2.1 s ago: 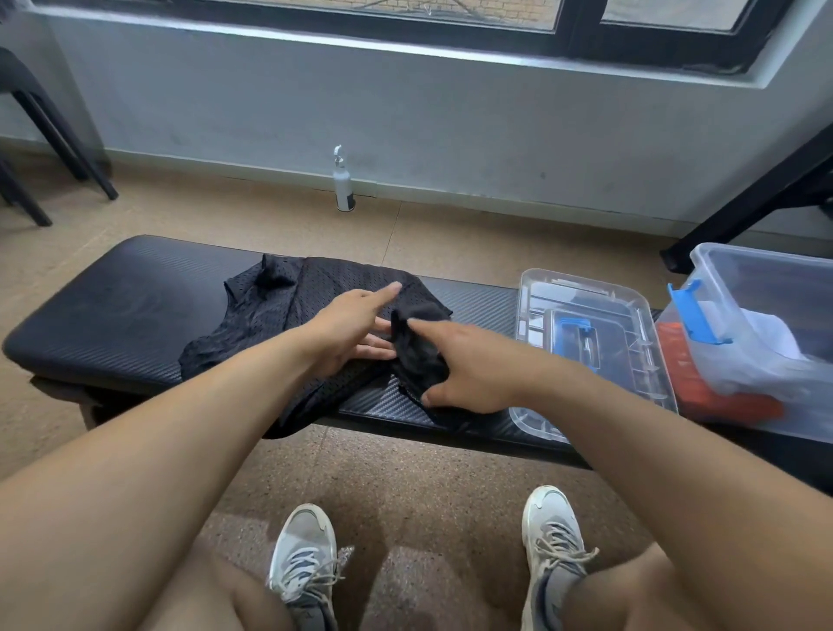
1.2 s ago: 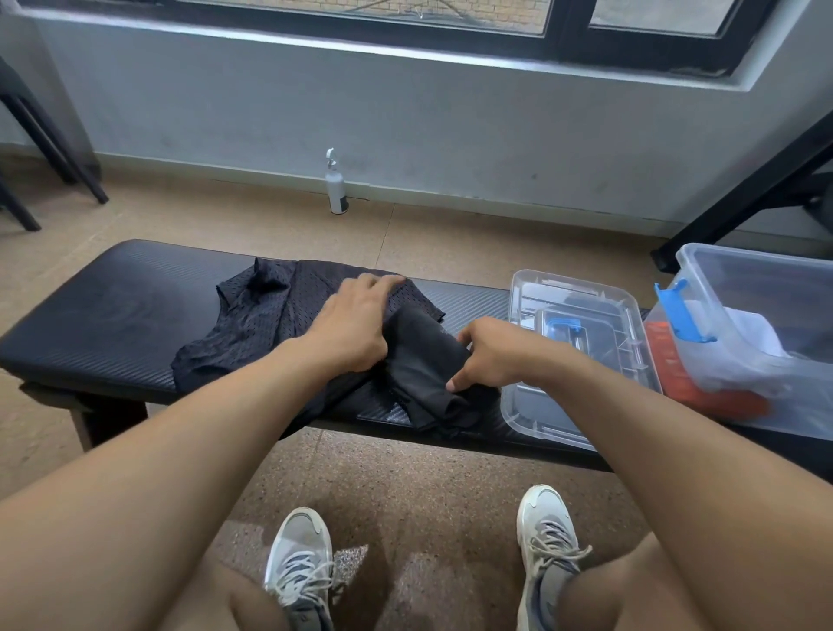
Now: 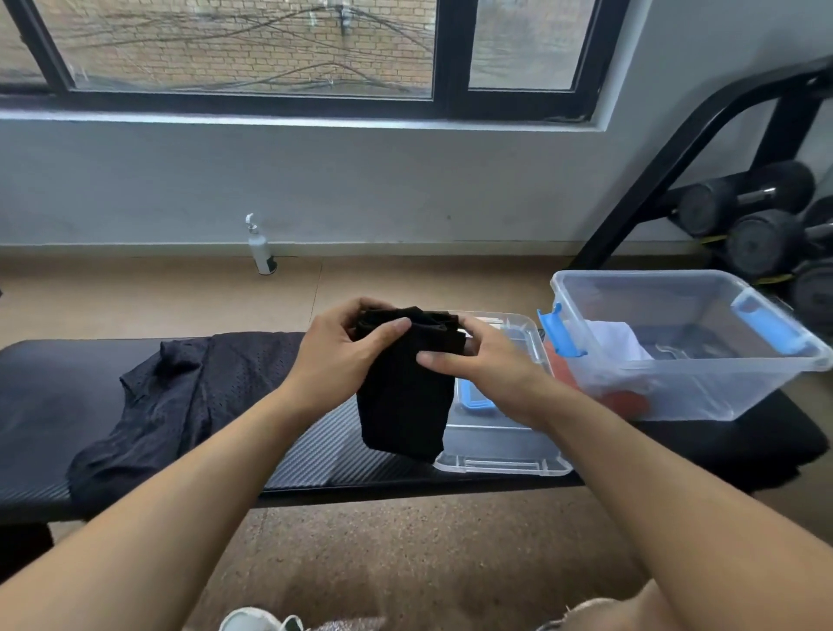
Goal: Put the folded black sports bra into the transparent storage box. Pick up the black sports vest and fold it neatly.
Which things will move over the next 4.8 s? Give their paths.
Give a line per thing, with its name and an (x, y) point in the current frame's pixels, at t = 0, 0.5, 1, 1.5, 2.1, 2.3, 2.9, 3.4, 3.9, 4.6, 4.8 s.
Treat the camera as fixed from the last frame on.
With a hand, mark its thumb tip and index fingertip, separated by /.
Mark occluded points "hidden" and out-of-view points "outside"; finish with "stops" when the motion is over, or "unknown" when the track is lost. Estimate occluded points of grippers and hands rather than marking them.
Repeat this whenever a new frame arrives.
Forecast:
black sports bra: (405, 385) (571, 328) (711, 299) (665, 346) (655, 352) (657, 344) stops
black mesh sports vest: (189, 397) (189, 397) (189, 397) (189, 397) (189, 397) (189, 397) (189, 397) (254, 391) (294, 372) (332, 406) (334, 415)
left hand: (406, 320)/(400, 316) (528, 277)/(512, 264) (634, 347)/(601, 289) (641, 347)/(627, 294) (636, 348)/(625, 296) (632, 341)/(610, 286) (333, 400)/(293, 347) (355, 398)/(348, 399) (381, 408)/(356, 361) (258, 349)/(271, 370) (291, 357)/(305, 363)
right hand: (423, 360)/(425, 325) (586, 292)/(606, 257) (729, 263)/(742, 250) (673, 329)/(686, 333) (692, 396)/(665, 343) (676, 347)/(658, 285) (379, 392)/(359, 356) (377, 409)/(368, 350) (433, 323)/(417, 312) (432, 339)/(431, 342) (427, 346)/(421, 348)

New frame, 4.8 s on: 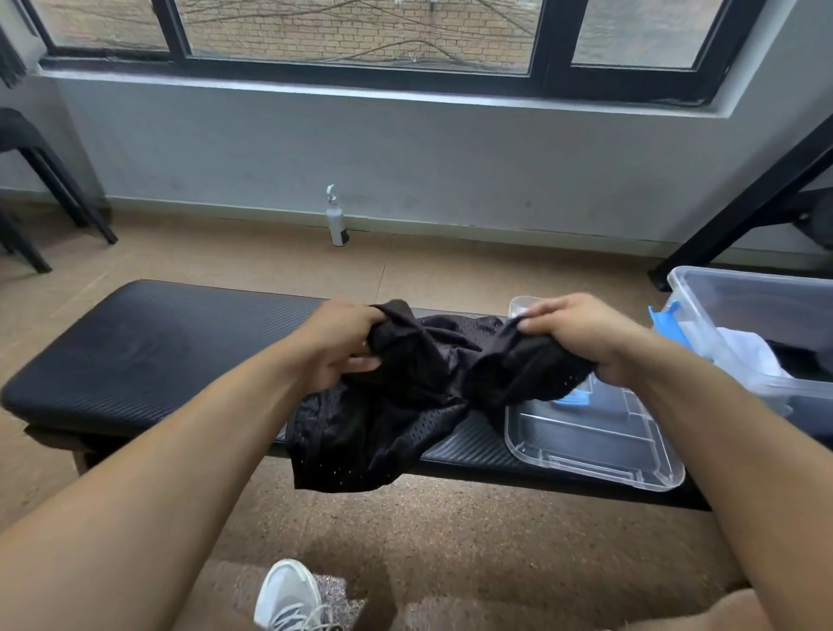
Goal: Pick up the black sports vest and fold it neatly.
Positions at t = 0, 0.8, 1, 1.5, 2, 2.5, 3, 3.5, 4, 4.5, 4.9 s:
black mesh sports vest: (410, 388) (402, 387) (402, 386) (454, 372) (465, 374) (466, 365) (450, 369) (427, 361) (423, 376) (455, 379) (451, 381)
left hand: (384, 322)/(397, 329) (337, 376)/(300, 338) (336, 363)/(315, 366) (394, 423)/(357, 410) (369, 321)/(364, 344) (380, 498)/(373, 391) (330, 327)/(336, 310) (235, 285)/(235, 287) (422, 308)/(410, 305) (443, 340)/(429, 308) (435, 330)/(420, 304)
right hand: (522, 330)/(516, 330) (473, 430)/(458, 375) (484, 345)/(478, 340) (592, 264)/(574, 264) (570, 253)/(549, 260) (588, 254)/(576, 237) (552, 330)/(527, 274) (559, 289)/(560, 308) (439, 346)/(438, 320) (452, 334)/(452, 293) (453, 338)/(445, 318)

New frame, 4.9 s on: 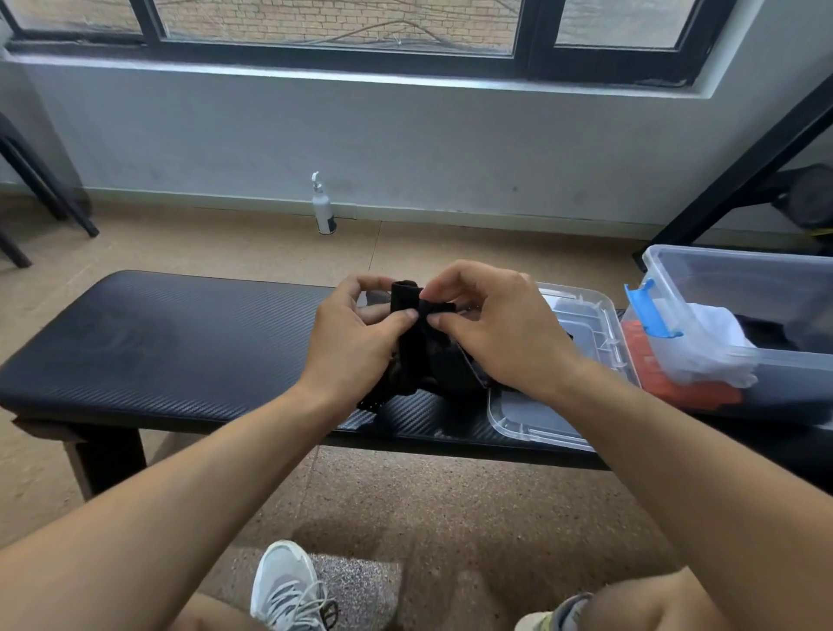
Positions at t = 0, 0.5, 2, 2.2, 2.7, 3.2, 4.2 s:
black mesh sports vest: (427, 356) (408, 364) (418, 359) (416, 353) (381, 355) (394, 392) (394, 397)
left hand: (415, 310)/(399, 286) (418, 300)/(392, 277) (421, 298)/(402, 282) (418, 289)/(412, 286) (295, 229)/(287, 237) (291, 262)/(283, 267) (285, 268)/(278, 269)
right hand: (432, 318)/(423, 298) (415, 355)/(416, 322) (433, 303)/(429, 270) (435, 330)/(421, 282) (401, 438)/(395, 417) (413, 382)/(413, 355) (436, 411)/(430, 386)

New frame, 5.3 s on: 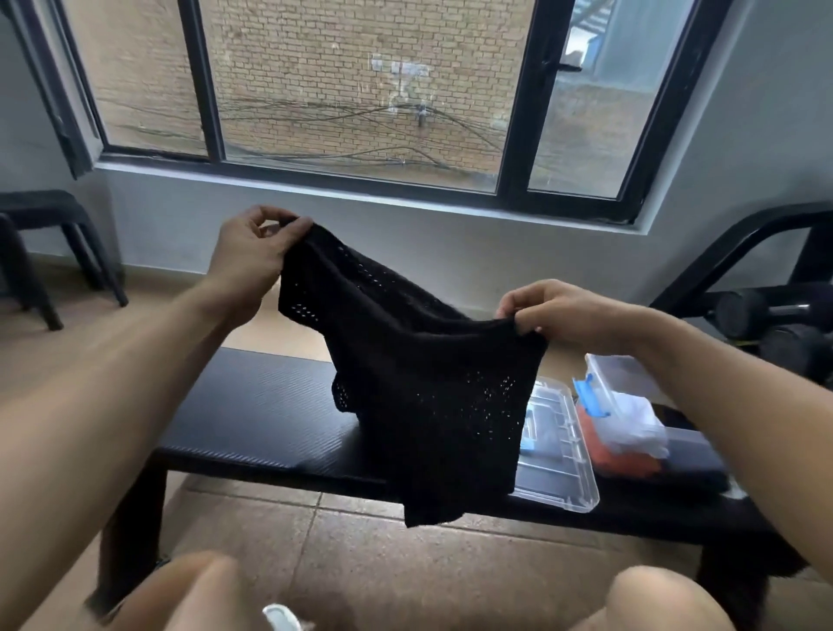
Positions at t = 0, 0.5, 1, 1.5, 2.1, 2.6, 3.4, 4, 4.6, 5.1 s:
black mesh sports vest: (429, 390) (322, 421) (382, 393) (402, 399) (421, 414) (428, 442) (428, 459) (423, 463) (405, 406) (436, 360)
left hand: (309, 218)/(302, 219) (324, 199)/(314, 198) (418, 216)/(410, 215) (329, 256)/(320, 256) (350, 289)/(337, 281) (364, 353)/(357, 341) (359, 387)/(354, 385) (340, 376)/(342, 386) (316, 263)/(314, 260) (329, 221)/(336, 224)
right hand: (514, 338)/(499, 335) (530, 312)/(543, 311) (422, 396)/(420, 372) (510, 337)/(506, 343) (537, 305)/(529, 322) (525, 331)/(521, 336) (538, 399)/(526, 388) (489, 424)/(488, 420) (488, 359)/(490, 339) (574, 268)/(525, 276)

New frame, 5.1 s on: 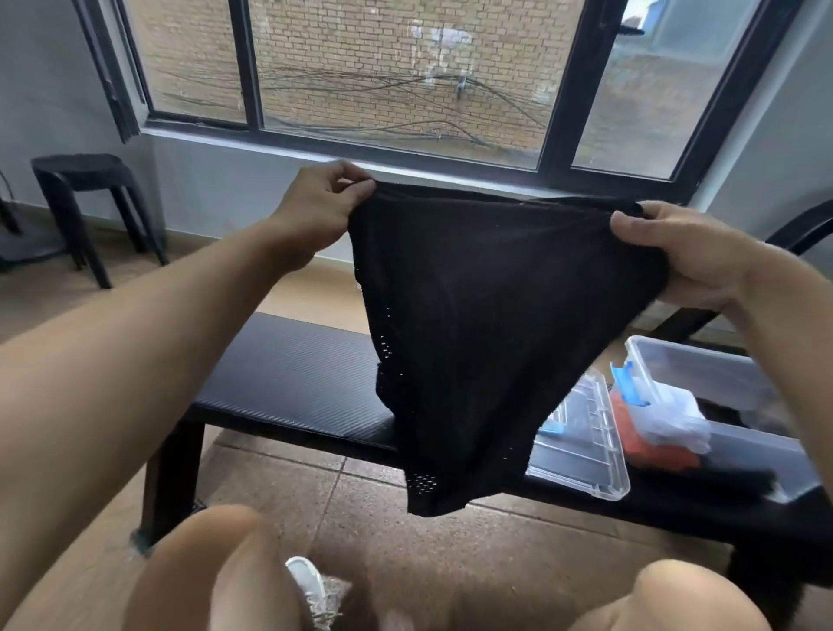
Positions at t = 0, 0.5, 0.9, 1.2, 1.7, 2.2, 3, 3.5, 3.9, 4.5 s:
black mesh sports vest: (475, 332) (478, 411) (469, 446) (464, 444) (458, 424) (480, 376) (465, 436) (459, 437) (465, 395) (478, 366)
left hand: (371, 185)/(378, 187) (452, 255)/(439, 259) (462, 308)/(464, 326) (473, 344)/(461, 338) (353, 298)/(346, 299) (254, 254)/(247, 254) (423, 304)/(415, 296) (451, 287)/(468, 285) (461, 314)/(473, 269) (419, 294)/(399, 303)
right hand: (644, 236)/(580, 246) (519, 277)/(536, 265) (456, 338)/(461, 328) (472, 349)/(460, 344) (541, 306)/(538, 316) (678, 246)/(663, 260) (510, 299)/(502, 318) (453, 306)/(460, 310) (494, 254)/(482, 250) (584, 225)/(573, 215)

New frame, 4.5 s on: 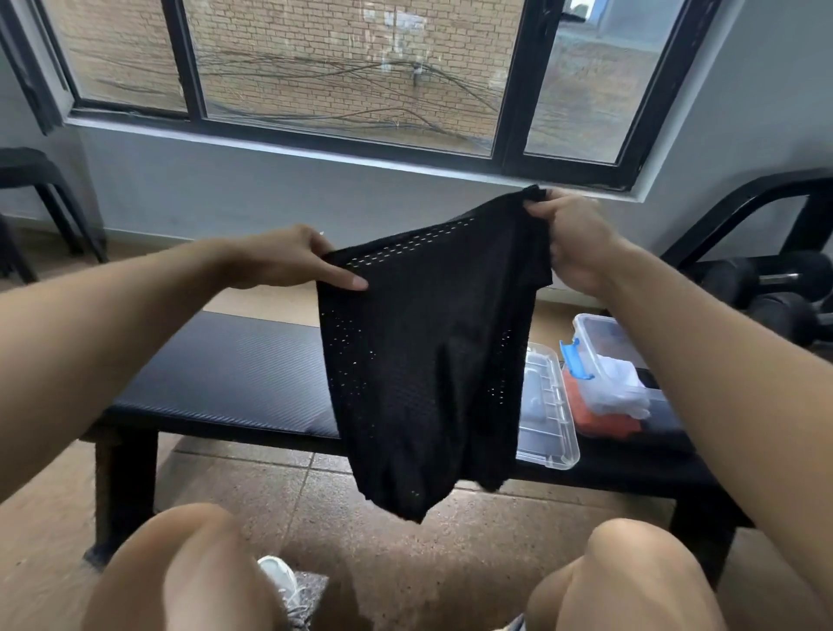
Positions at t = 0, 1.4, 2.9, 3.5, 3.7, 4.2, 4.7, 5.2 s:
black mesh sports vest: (427, 351) (368, 325) (353, 395) (350, 396) (357, 396) (342, 404) (352, 397) (330, 377)
left hand: (364, 284)/(347, 294) (274, 214)/(282, 205) (261, 347)/(273, 349) (289, 410)/(285, 402) (308, 457)/(323, 420) (263, 426)/(281, 428) (252, 388)/(282, 396) (418, 444)/(391, 403)
right hand: (521, 209)/(510, 200) (496, 220)/(492, 220) (417, 359)/(424, 360) (401, 436)/(405, 434) (405, 394)/(406, 385) (407, 381)/(417, 369) (432, 376)/(431, 369) (392, 372)/(386, 370)

